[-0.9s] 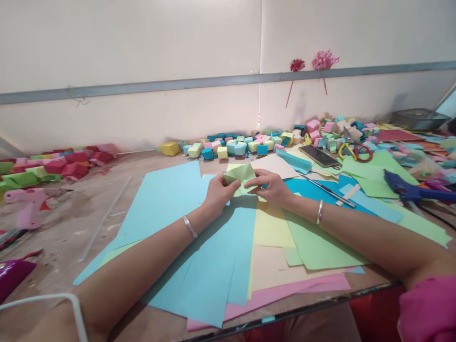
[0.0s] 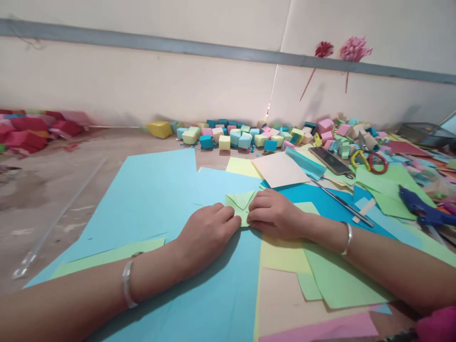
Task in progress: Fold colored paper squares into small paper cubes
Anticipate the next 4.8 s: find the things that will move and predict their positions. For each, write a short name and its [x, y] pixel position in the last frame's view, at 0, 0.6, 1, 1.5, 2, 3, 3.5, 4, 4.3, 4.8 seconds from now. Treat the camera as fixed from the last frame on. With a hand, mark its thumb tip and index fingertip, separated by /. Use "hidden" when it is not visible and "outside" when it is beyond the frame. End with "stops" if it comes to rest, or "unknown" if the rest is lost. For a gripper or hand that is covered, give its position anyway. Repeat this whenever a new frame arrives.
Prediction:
left hand: [232, 221]/[230, 228] [233, 217]/[229, 225] [229, 213]/[229, 213] [227, 212]/[226, 221] [227, 210]/[226, 219] [228, 211]/[230, 214] [227, 208]/[231, 206] [229, 209]/[238, 207] [229, 208]/[237, 207] [231, 211]/[238, 202]
right hand: [251, 220]/[251, 224] [248, 213]/[259, 219] [249, 210]/[258, 217] [247, 211]/[260, 214] [250, 207]/[258, 213] [250, 207]/[257, 209] [250, 205]/[257, 208] [250, 203]/[256, 206] [249, 204]/[256, 206] [246, 208]/[245, 190]

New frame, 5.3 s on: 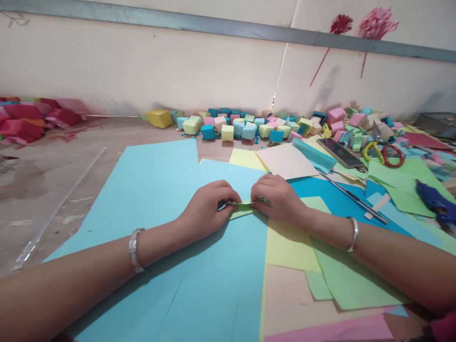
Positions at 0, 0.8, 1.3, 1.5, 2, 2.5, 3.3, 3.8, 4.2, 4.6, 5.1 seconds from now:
light green folded paper square: [242, 208] [243, 203] [244, 198] [244, 185] [244, 173] [247, 172] [258, 185] [260, 185] [265, 189] [264, 192] [264, 196]
left hand: [232, 206]/[240, 208] [237, 202]/[235, 205] [234, 193]/[230, 199] [239, 186]/[230, 174] [254, 176]/[256, 169] [247, 180]/[253, 179] [255, 186]/[261, 188] [259, 185]/[260, 193] [263, 191]/[259, 193] [262, 191]/[257, 198] [262, 191]/[260, 200]
right hand: [254, 199]/[256, 204] [254, 204]/[251, 203] [257, 197]/[255, 200] [265, 190]/[260, 193] [262, 193]/[254, 189] [273, 187]/[266, 169] [267, 182]/[271, 185] [270, 181]/[278, 186] [270, 193]/[276, 199] [271, 195]/[279, 202] [268, 199]/[273, 206]

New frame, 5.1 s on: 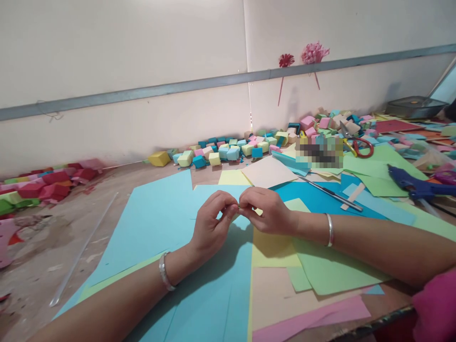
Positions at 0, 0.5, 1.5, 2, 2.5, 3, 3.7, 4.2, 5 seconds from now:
light green folded paper square: [239, 208] [240, 202] [238, 212] [240, 209] [231, 199] [234, 196] [238, 195] [238, 193] [239, 200]
left hand: [236, 205]/[237, 213] [237, 203]/[234, 205] [240, 205]/[236, 211] [239, 206]/[237, 211] [236, 200]/[229, 198] [226, 191]/[230, 196] [228, 197]/[228, 192] [229, 197]/[224, 199] [233, 199]/[236, 202]
right hand: [241, 210]/[246, 215] [245, 198]/[251, 203] [244, 203]/[245, 207] [244, 203]/[245, 211] [245, 198]/[242, 202] [249, 193]/[246, 198] [253, 189]/[252, 195] [252, 189]/[251, 195] [250, 195]/[248, 201]

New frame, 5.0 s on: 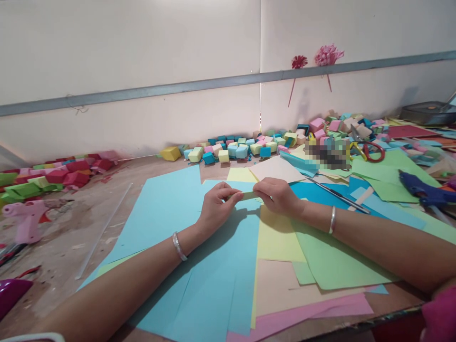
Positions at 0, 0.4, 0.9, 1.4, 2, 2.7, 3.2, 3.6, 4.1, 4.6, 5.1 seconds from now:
light green folded paper square: [247, 196] [249, 198] [251, 203] [250, 204] [243, 198] [243, 200] [244, 200] [245, 198] [243, 202] [246, 195] [249, 207]
left hand: [241, 194]/[244, 197] [245, 200]/[248, 199] [247, 201]/[247, 205] [248, 204]/[247, 205] [236, 186]/[228, 197] [247, 201]/[251, 198] [249, 204]/[253, 200] [243, 197]/[247, 197] [243, 195]/[243, 198] [246, 198]/[244, 201] [239, 205]/[246, 209]
right hand: [258, 191]/[256, 197] [257, 193]/[253, 198] [256, 197]/[253, 202] [256, 201]/[257, 207] [257, 195]/[258, 201] [248, 204]/[250, 199] [253, 198]/[251, 202] [252, 195]/[252, 200] [249, 199]/[250, 203] [252, 191]/[254, 188] [258, 197]/[255, 197]

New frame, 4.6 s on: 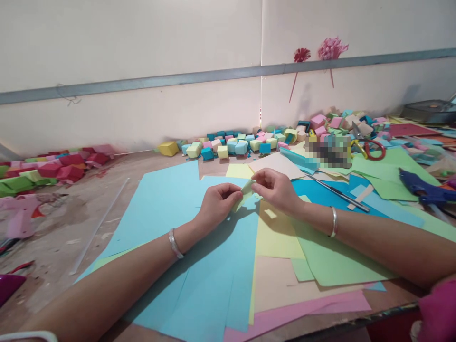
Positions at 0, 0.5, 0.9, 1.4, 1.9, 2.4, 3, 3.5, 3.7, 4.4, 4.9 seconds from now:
light green folded paper square: [245, 192] [248, 203] [247, 204] [249, 203] [250, 201] [248, 202] [247, 211] [247, 212] [246, 212] [250, 209] [244, 212]
left hand: [245, 194]/[243, 197] [238, 202]/[245, 205] [233, 212]/[238, 216] [235, 214]/[238, 217] [244, 207]/[239, 210] [242, 200]/[245, 202] [243, 209]/[248, 210] [226, 226]/[231, 235] [227, 233]/[229, 242] [227, 237]/[230, 245] [225, 234]/[231, 240]
right hand: [252, 187]/[253, 184] [258, 193]/[254, 193] [258, 200]/[259, 205] [264, 203]/[266, 210] [258, 200]/[257, 200] [254, 197]/[254, 202] [254, 202]/[260, 206] [253, 202]/[262, 204] [255, 201]/[260, 201] [274, 221]/[272, 226] [260, 224]/[247, 210]

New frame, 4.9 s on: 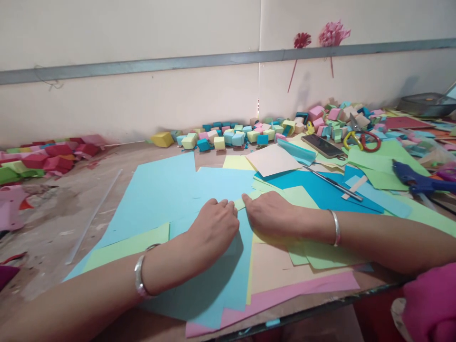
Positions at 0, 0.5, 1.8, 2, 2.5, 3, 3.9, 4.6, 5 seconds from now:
light green folded paper square: [241, 202] [246, 200] [235, 186] [234, 184] [236, 189] [234, 180] [241, 186] [240, 187] [242, 182]
left hand: [222, 224]/[227, 229] [222, 224]/[227, 231] [229, 182]/[227, 169] [223, 183]/[229, 175] [223, 184]/[232, 176] [223, 178]/[232, 172] [239, 187]/[237, 172] stops
right hand: [256, 214]/[244, 201] [266, 209]/[264, 214] [251, 189]/[248, 193] [251, 189]/[247, 192] [254, 194]/[254, 204] [245, 194]/[242, 197] [254, 183]/[248, 175] [254, 181]/[248, 178] [258, 170]/[257, 174]

